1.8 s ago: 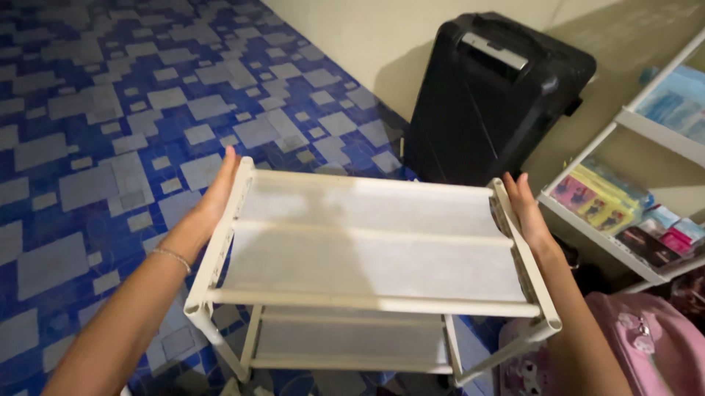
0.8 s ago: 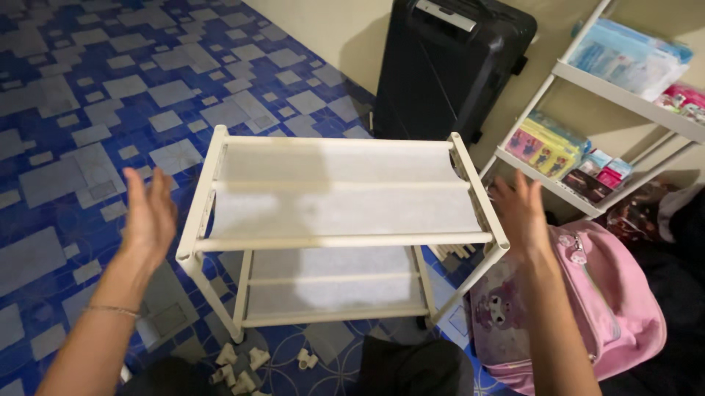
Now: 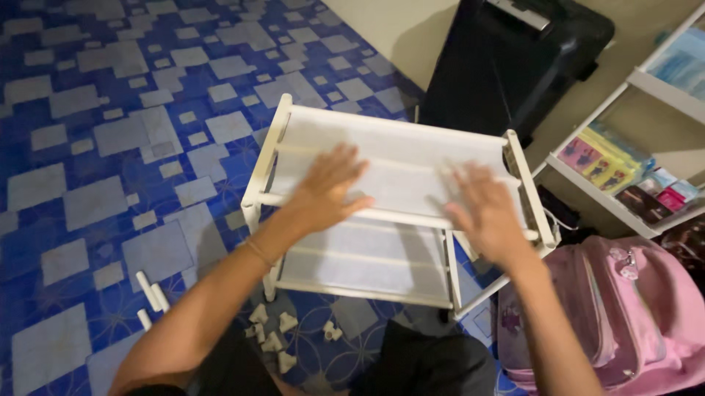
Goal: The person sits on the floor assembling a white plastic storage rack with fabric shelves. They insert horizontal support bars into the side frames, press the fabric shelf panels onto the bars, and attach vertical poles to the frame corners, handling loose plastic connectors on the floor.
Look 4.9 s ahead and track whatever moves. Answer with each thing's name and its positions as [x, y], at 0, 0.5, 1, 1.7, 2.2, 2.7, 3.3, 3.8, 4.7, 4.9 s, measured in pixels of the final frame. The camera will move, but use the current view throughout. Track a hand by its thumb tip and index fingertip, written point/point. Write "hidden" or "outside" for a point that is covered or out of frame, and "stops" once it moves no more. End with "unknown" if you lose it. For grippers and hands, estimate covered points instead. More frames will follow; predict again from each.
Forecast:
white plastic rack with fabric shelves: [383, 204] [383, 204] [383, 204] [383, 204] [383, 204] [383, 204] [374, 199] [325, 173] [307, 169] [322, 161]
left hand: [365, 205]/[362, 163] [360, 220]/[366, 193] [397, 171]/[395, 149] [384, 169]/[367, 130] [371, 202]/[369, 172] [314, 193]/[277, 150] [248, 150]/[241, 143] [342, 195]/[290, 180] [320, 191]/[301, 171] [322, 180]/[305, 158]
right hand: [453, 212]/[458, 177] [437, 222]/[436, 204] [399, 174]/[400, 154] [441, 176]/[452, 142] [448, 210]/[451, 193] [547, 224]/[579, 205] [529, 225]/[519, 209] [456, 211]/[463, 199] [430, 157]/[449, 142] [427, 159]/[435, 153]

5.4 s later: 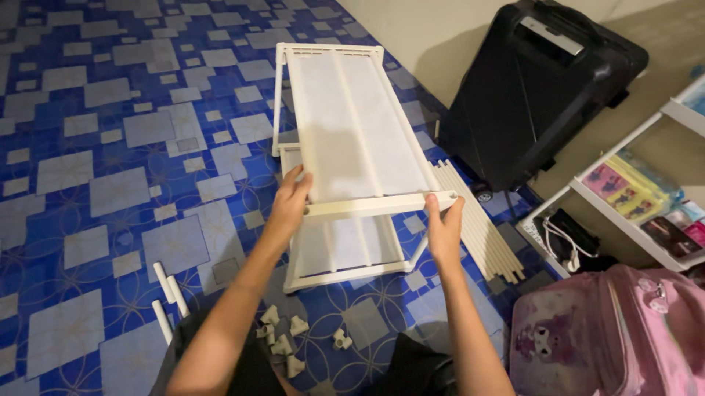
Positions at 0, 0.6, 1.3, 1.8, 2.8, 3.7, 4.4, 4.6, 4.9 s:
white plastic rack with fabric shelves: [352, 160] [355, 173] [361, 189] [349, 166] [331, 171] stops
bundle of long white poles: [478, 225] [478, 225] [478, 225] [478, 225] [465, 190] [458, 197] [431, 245] [436, 241] [437, 243]
left hand: [313, 179]/[307, 164] [292, 200]/[298, 180] [279, 182]/[296, 179] [300, 267]/[261, 248] [458, 277]/[453, 253] [438, 251]/[430, 239] [408, 300]/[394, 280] [407, 297]/[398, 278] [402, 298]/[393, 277]
right hand: [431, 196]/[441, 197] [432, 208]/[445, 203] [432, 215]/[440, 211] [412, 259]/[408, 255] [470, 248]/[501, 232] [435, 259]/[460, 251] [404, 326]/[409, 304] [407, 309]/[428, 295] [414, 308]/[428, 294]

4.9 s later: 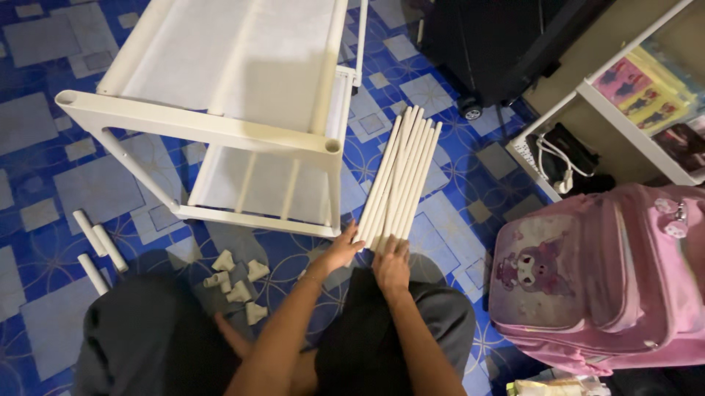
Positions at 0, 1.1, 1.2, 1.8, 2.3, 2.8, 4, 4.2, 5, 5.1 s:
white plastic rack with fabric shelves: [237, 93] [237, 93] [237, 93] [237, 93] [237, 93] [237, 93] [237, 93] [237, 93] [275, 89] [279, 85]
bundle of long white poles: [399, 181] [384, 196] stops
long white pole: hidden [426, 64] [469, 12] outside outside outside outside outside outside outside
left hand: [366, 240]/[356, 216] [403, 210]/[402, 189] [410, 209]/[416, 188] outside/[412, 4] [298, 132]/[285, 103] [300, 150]/[296, 141] [313, 172]/[303, 151] [314, 171]/[302, 151] [169, 129]/[152, 86] [172, 127]/[157, 90]
right hand: [378, 251]/[394, 235] [372, 243]/[389, 221] [361, 235]/[384, 207] [346, 117]/[370, 63] [346, 84]/[354, 119] [325, 81]/[334, 119] [305, 74]/[311, 104] [310, 91]/[323, 116] [325, 144]/[347, 127] [336, 154]/[346, 142]

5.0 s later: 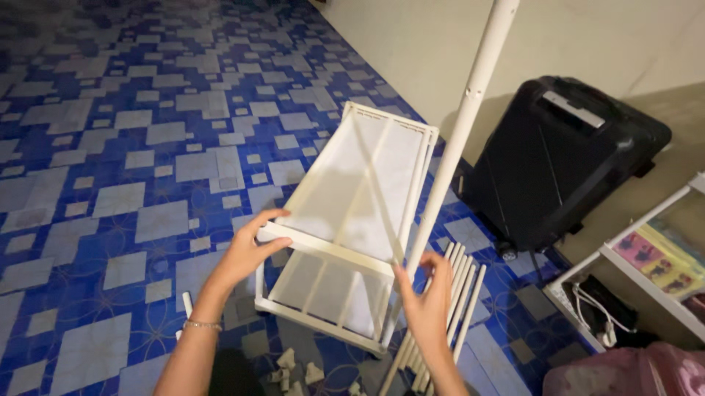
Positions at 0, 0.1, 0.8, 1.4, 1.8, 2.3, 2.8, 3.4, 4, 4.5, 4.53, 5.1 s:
white plastic rack with fabric shelves: [350, 220] [353, 218] [340, 208] [327, 204] [323, 206] [330, 206] [332, 200] [321, 202] [320, 200] [316, 206] [315, 207] [317, 220]
long white pole: hidden hidden hidden hidden hidden hidden [411, 329] [436, 266] [371, 166] [327, 162] stops
left hand: [291, 242]/[288, 214] [292, 241]/[289, 216] [299, 239]/[288, 217] [317, 251]/[300, 232] [317, 263]/[299, 242] [291, 274]/[288, 268] [297, 271]/[292, 257] [301, 272]/[295, 256] [304, 270]/[299, 257] [297, 267]/[297, 254] [292, 265]/[295, 253] [329, 165]/[332, 137]
right hand: [399, 267]/[416, 257] [405, 275]/[412, 268] [413, 246]/[405, 245] [424, 223]/[414, 223] [408, 317]/[410, 311] [382, 368]/[396, 356] [387, 375]/[403, 364] [389, 341]/[391, 325] [319, 249]/[329, 211] [301, 231]/[311, 187] [300, 231]/[310, 186] [303, 242]/[319, 196]

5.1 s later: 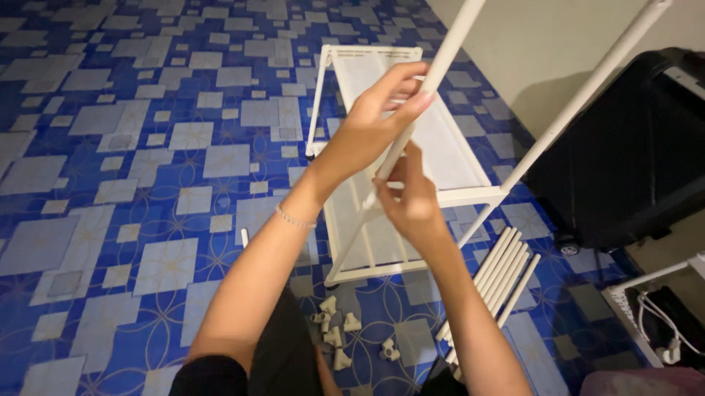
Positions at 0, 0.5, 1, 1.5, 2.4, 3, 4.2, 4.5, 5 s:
white plastic rack with fabric shelves: [394, 160] [394, 160] [393, 152] [398, 158] [395, 155] [395, 148] [377, 150] [371, 154] [371, 152]
long white pole: [424, 97] [437, 87] [435, 88] [445, 83] [443, 62] [612, 58] stops
left hand: [427, 97]/[433, 69] [390, 116]/[396, 96] [363, 208]/[369, 200] [367, 194]/[387, 216] [365, 197]/[368, 218] [402, 192]/[396, 194] [343, 149]/[344, 109] [341, 138]/[338, 120] [338, 148]/[344, 135]
right hand: [377, 180]/[402, 135] [413, 135]/[450, 95] [419, 90]/[413, 127] [437, 93]/[425, 132] [397, 115]/[400, 139] [408, 197]/[448, 177] [450, 197]/[472, 156] [463, 199]/[489, 150] [483, 182]/[507, 154]

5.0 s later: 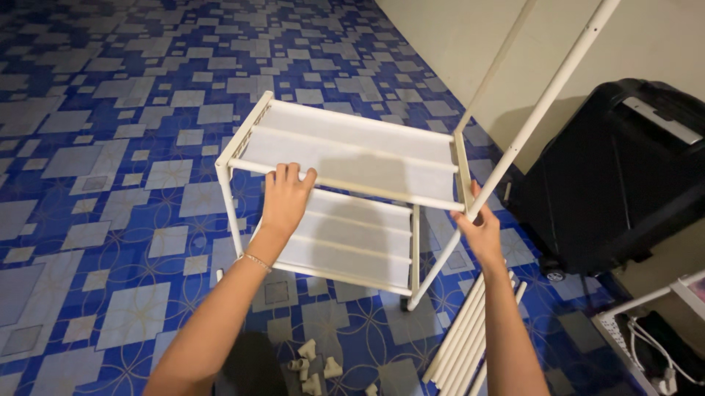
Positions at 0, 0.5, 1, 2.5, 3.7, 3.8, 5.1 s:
white plastic rack with fabric shelves: [344, 185] [350, 195] [334, 203] [324, 206] [343, 206] [344, 208] [382, 199]
long white pole: hidden hidden hidden [453, 308] [413, 206] [405, 207] [495, 167]
left hand: [305, 185]/[311, 172] [317, 200]/[323, 184] [314, 212]/[319, 196] [418, 376]/[418, 369] [246, 165]/[245, 177] [243, 166]/[250, 180] [345, 214]/[347, 216]
right hand: [453, 213]/[474, 184] [444, 255]/[462, 242] [438, 318]/[448, 302] [428, 364]/[437, 350] [384, 311]/[388, 287] [384, 306]/[388, 284] [441, 218]/[434, 234]

